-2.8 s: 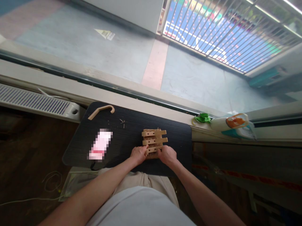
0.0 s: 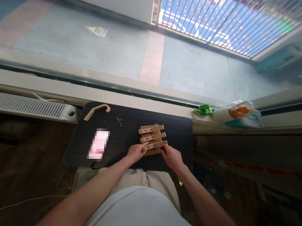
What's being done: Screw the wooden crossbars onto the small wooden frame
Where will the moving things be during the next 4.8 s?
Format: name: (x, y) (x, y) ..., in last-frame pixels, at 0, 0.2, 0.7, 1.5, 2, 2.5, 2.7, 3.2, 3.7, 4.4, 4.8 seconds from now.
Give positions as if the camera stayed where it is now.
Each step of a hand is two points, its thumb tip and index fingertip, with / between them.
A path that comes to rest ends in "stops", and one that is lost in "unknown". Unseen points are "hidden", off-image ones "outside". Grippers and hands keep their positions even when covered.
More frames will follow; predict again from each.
right hand: (163, 150)/(162, 148) (163, 151)/(161, 149) (161, 149)/(160, 151) (158, 148)/(157, 149) (159, 147)/(159, 147) (158, 147)/(158, 149) (159, 148)/(159, 149) (159, 150)/(158, 152) (160, 150)/(159, 151) (158, 147)/(158, 148) (158, 149)/(157, 152)

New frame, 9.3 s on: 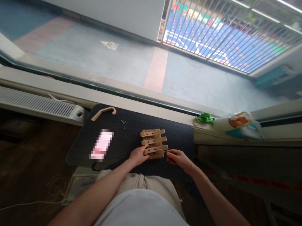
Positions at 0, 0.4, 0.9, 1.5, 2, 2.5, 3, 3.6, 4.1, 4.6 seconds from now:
black-handled screwdriver: (164, 151) (170, 149) (170, 147) (163, 153) (165, 154) (161, 147) (165, 151) (157, 151) (154, 149) (153, 149)
small metal screw: hidden hidden hidden (125, 126) (126, 127) (149, 146) (156, 151) hidden hidden hidden
left hand: (149, 156)/(149, 147) (146, 156)/(149, 146) (146, 156)/(149, 146) (124, 133)/(124, 133) (127, 127)/(126, 129) (148, 147)/(149, 148) (154, 151)/(156, 152) (142, 154)/(143, 149) (143, 156)/(144, 151) (144, 155)/(145, 151)
right hand: (167, 154)/(165, 155) (168, 150)/(169, 147) (168, 147)/(168, 147) (163, 155)/(163, 151) (163, 155)/(163, 153) (159, 151)/(157, 150) (158, 152)/(156, 152) (153, 153)/(153, 154) (152, 151)/(151, 152) (151, 151)/(150, 152)

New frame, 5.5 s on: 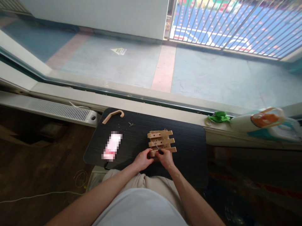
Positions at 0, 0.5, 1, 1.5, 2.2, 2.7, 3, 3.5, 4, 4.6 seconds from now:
black-handled screwdriver: (159, 151) (162, 151) (162, 151) (163, 151) (160, 151) (160, 150) (166, 152) (166, 159) (164, 159) (164, 157)
right hand: (157, 152)/(157, 154) (158, 153)/(158, 153) (159, 152)/(158, 153) (160, 152)/(159, 153) (159, 152)/(158, 153) (159, 152)/(157, 152) (164, 155)/(162, 152) (170, 165)/(166, 158) (167, 163)/(163, 159) (167, 162)/(164, 158)

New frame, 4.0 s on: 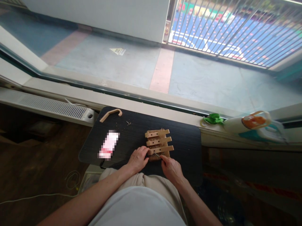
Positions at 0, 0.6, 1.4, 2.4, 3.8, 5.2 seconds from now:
black-handled screwdriver: (161, 158) (160, 156) (158, 153) (158, 153) (156, 152) (155, 153)
left hand: (147, 158)/(150, 151) (147, 158)/(151, 152) (151, 154)/(153, 153) stops
right hand: (163, 161)/(160, 157) (164, 160)/(160, 156) (161, 154)/(160, 156) (160, 154)/(160, 153) (157, 155)/(159, 151) (158, 151)/(160, 154)

